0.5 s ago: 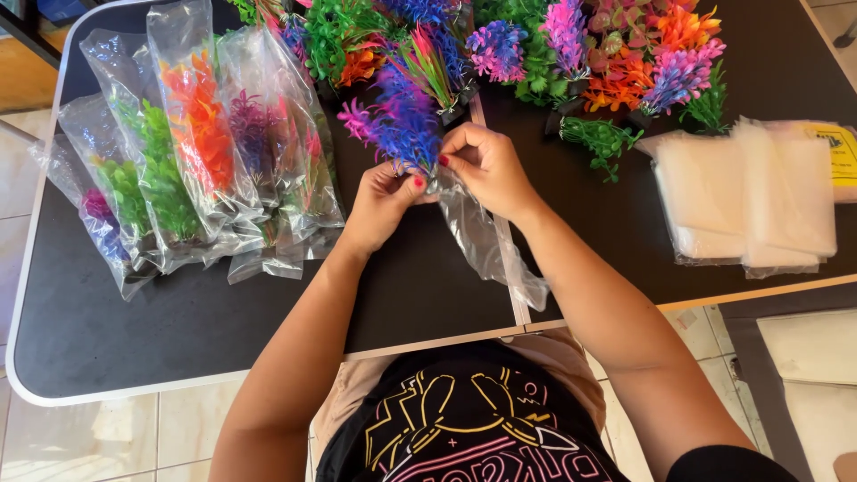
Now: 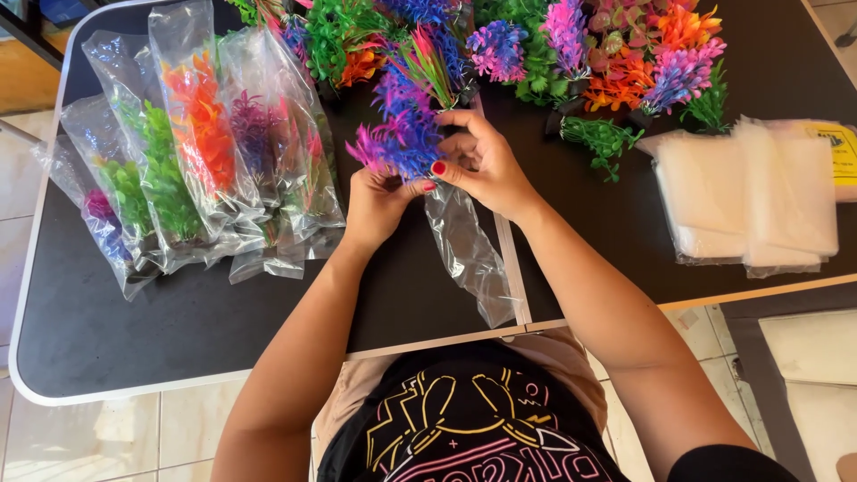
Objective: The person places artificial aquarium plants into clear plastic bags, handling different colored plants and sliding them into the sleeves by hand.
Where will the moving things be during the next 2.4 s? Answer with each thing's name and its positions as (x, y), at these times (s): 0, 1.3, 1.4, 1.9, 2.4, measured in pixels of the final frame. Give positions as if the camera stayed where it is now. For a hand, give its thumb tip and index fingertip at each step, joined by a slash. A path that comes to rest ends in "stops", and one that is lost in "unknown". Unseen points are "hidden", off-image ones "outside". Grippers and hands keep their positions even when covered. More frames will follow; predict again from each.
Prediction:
blue and purple artificial plant: (400, 137) (403, 132) (405, 130) (404, 127) (407, 119)
clear plastic sleeve bag: (467, 252) (439, 266) (432, 268) (432, 273) (435, 250)
left hand: (438, 179)/(423, 183) (424, 162)/(414, 165) (422, 163)/(412, 165) (431, 177)/(422, 171) (419, 165)/(406, 160)
right hand: (427, 165)/(434, 124) (429, 174)/(436, 158) (430, 173)/(437, 163) (439, 170)/(437, 156) (440, 155)/(438, 154)

